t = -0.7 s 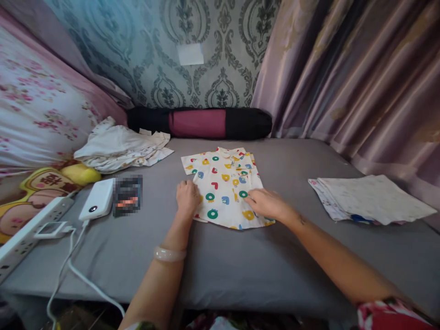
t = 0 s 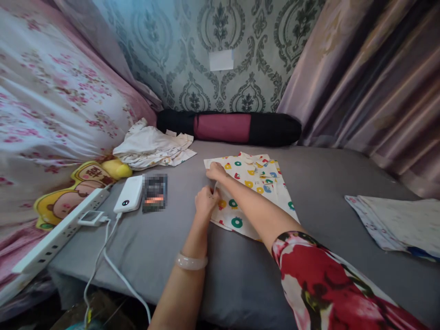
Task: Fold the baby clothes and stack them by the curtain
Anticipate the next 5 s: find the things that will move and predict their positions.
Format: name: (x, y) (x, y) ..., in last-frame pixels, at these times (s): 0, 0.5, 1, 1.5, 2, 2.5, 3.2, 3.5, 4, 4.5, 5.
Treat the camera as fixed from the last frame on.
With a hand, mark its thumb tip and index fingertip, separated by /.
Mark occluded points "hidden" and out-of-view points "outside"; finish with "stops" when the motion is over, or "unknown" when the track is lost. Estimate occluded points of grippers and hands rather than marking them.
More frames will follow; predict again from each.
white baby shirt with colorful letter print: (247, 193) (248, 192) (252, 196) (260, 197) stops
left hand: (217, 190)/(215, 195) (216, 191)/(216, 193) (226, 194)/(224, 196) (239, 189)/(238, 198) (248, 207)/(246, 193) (241, 198)/(238, 188) (234, 195)/(233, 188) (234, 195)/(233, 188) (234, 196)/(233, 189) (234, 197)/(234, 190) (236, 197)/(237, 191)

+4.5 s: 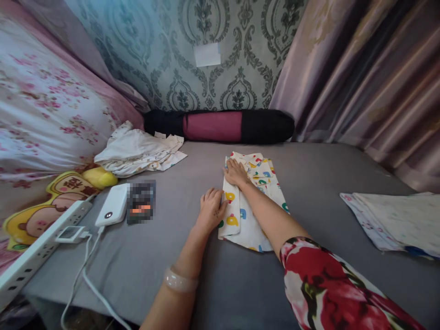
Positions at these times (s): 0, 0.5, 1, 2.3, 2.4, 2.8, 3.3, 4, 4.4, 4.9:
left hand: (226, 201)/(226, 194) (228, 202)/(229, 194) (228, 202)/(230, 194) (230, 205)/(232, 196) (230, 205)/(232, 196) (230, 205)/(233, 197) (234, 209)/(234, 198) (200, 197)/(194, 185) (209, 198)/(206, 189) (210, 197)/(208, 189)
right hand: (224, 168)/(227, 161) (227, 162)/(231, 156) (230, 159)/(234, 153) (241, 164)/(251, 160) (241, 165)/(251, 160) (239, 165)/(247, 156) (227, 163)/(228, 157) (227, 163)/(228, 158) (232, 160)/(233, 154) (232, 164)/(233, 159)

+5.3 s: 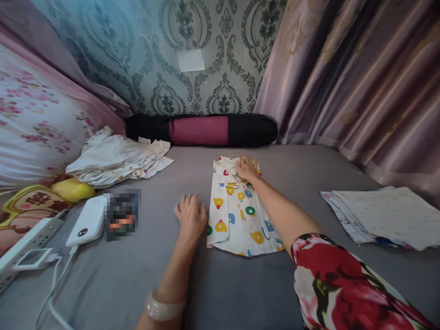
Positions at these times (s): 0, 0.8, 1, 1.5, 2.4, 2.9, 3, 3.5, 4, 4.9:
left hand: (201, 204)/(200, 196) (202, 205)/(200, 197) (203, 206)/(201, 197) (201, 205)/(200, 196) (203, 203)/(201, 194) (205, 205)/(204, 197) (206, 205)/(205, 198) (204, 202)/(203, 195) (201, 202)/(199, 195) (233, 218)/(229, 201)
right hand: (238, 162)/(240, 158) (237, 163)/(241, 159) (224, 170)/(226, 163) (214, 168)/(216, 162) (249, 171)/(251, 165) (231, 173)/(231, 167) (231, 174)/(231, 167) (231, 173)/(231, 167) (232, 173)/(231, 167) (220, 173)/(219, 164)

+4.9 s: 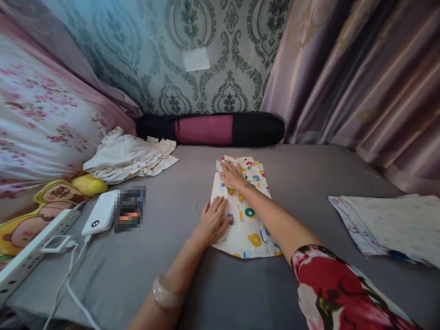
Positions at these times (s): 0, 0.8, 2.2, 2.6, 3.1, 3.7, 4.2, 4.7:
white baby shirt with colorful letter print: (243, 205) (242, 206) (241, 201) (242, 205) (242, 206) (243, 207) (242, 205) (242, 194)
left hand: (231, 218)/(229, 201) (231, 219)/(227, 203) (228, 221)/(225, 205) (226, 224)/(223, 222) (214, 249)/(219, 241) (204, 239)/(223, 236) (212, 231)/(220, 226) (214, 211)/(211, 218)
right hand: (221, 172)/(221, 163) (219, 165)/(221, 159) (233, 176)/(235, 168) (269, 206)/(263, 205) (279, 254)/(268, 242) (288, 241)/(268, 229) (284, 238)/(266, 228) (275, 216)/(277, 225)

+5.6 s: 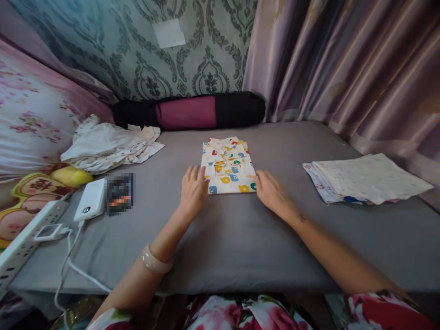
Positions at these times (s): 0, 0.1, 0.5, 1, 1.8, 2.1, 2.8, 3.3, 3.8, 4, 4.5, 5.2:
left hand: (208, 181)/(207, 168) (215, 184)/(215, 171) (223, 190)/(223, 177) (226, 189)/(224, 177) (223, 188)/(218, 175) (218, 184)/(211, 172) (220, 185)/(216, 174) (227, 187)/(224, 175) (228, 190)/(225, 176) (228, 191)/(225, 178) (224, 189)/(222, 176) (225, 190)/(219, 177)
right hand: (255, 179)/(251, 175) (243, 183)/(240, 175) (225, 192)/(223, 179) (230, 191)/(225, 179) (236, 189)/(232, 177) (243, 182)/(244, 170) (243, 184)/(245, 172) (236, 186)/(235, 174) (236, 189)/(234, 177) (235, 191)/(234, 178) (230, 193)/(227, 179) (230, 195)/(226, 183)

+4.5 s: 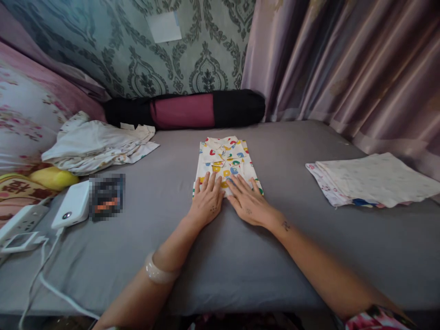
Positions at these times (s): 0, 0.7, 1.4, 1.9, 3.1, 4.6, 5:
right hand: (229, 196)/(226, 180) (229, 198)/(225, 185) (237, 181)/(237, 171) (229, 148)/(237, 142) (224, 144)/(230, 140) (214, 141)/(218, 136) (215, 146)/(219, 141)

